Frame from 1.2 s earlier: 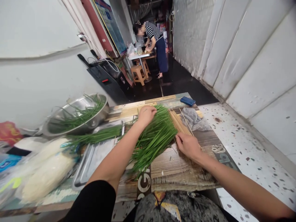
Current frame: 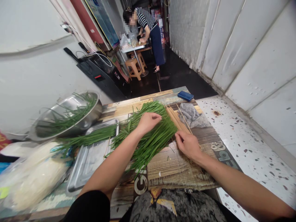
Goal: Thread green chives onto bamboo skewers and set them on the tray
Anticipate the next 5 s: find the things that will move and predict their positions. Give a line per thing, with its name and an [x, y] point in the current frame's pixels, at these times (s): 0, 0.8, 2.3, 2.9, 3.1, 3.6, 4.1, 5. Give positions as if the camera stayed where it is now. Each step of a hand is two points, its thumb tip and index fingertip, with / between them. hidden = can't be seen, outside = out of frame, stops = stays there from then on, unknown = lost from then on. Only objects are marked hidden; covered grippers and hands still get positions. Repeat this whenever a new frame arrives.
left hand: [161, 119]/[162, 118] [141, 130]/[146, 127] [161, 119]/[160, 118] [162, 117]/[163, 117] [162, 117]/[163, 115] [162, 117]/[162, 119] [162, 118]/[163, 117] [163, 118]/[163, 116]

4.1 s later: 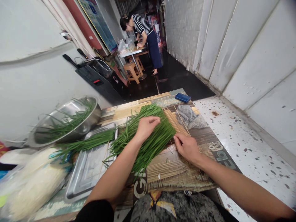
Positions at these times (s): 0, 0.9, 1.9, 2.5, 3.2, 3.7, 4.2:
bamboo skewer full of green chives: [156, 139] [156, 139] [155, 140] [154, 137] [110, 142] [88, 140] [85, 144]
left hand: [160, 120]/[160, 119] [160, 120]/[161, 119] [161, 122]/[163, 123] [152, 122]/[153, 116] [108, 155]/[119, 146] [88, 142]/[90, 141] [87, 143]/[83, 138]
right hand: [175, 138]/[174, 140] [175, 138]/[174, 141] [174, 138]/[173, 141] [176, 137]/[175, 138] [140, 131]/[143, 134] [107, 139]/[102, 144] [104, 158]/[104, 153]

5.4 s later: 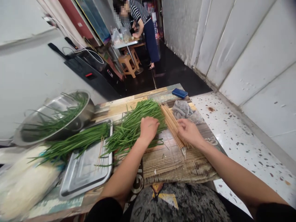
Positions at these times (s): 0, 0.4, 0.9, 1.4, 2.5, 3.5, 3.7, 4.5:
left hand: [159, 123]/[159, 125] [155, 119]/[156, 118] [155, 121]/[156, 121] [157, 122]/[158, 121] [160, 126]/[162, 124] [154, 124]/[156, 124] [155, 125]/[157, 124] [154, 122]/[156, 127]
right hand: [180, 128]/[176, 123] [170, 138]/[164, 137] [168, 131]/[163, 129] [168, 134]/[163, 131] [169, 133]/[164, 135] [169, 131]/[166, 136] [169, 131]/[166, 136] [168, 133]/[167, 140]

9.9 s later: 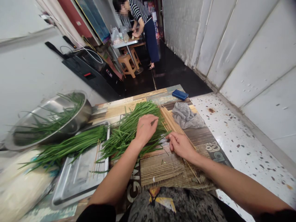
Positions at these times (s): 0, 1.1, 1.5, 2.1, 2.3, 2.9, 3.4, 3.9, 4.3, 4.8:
left hand: [157, 121]/[160, 120] [159, 130]/[161, 125] [158, 125]/[159, 125] [159, 126]/[159, 126] [159, 126]/[158, 124] [159, 122]/[159, 123] [159, 122]/[158, 122] [159, 123]/[159, 122] [160, 125]/[160, 123] [153, 123]/[154, 121]

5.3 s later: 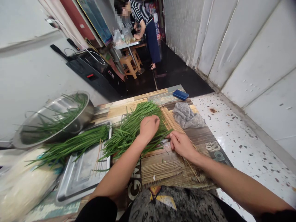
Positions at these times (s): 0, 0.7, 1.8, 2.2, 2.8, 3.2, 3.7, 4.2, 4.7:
left hand: [158, 120]/[159, 122] [138, 111]/[139, 111] [140, 119]/[139, 108] [148, 132]/[146, 117] [154, 123]/[154, 123] [156, 122]/[156, 121] [157, 120]/[158, 121] [157, 122]/[158, 119] [155, 119]/[157, 119]

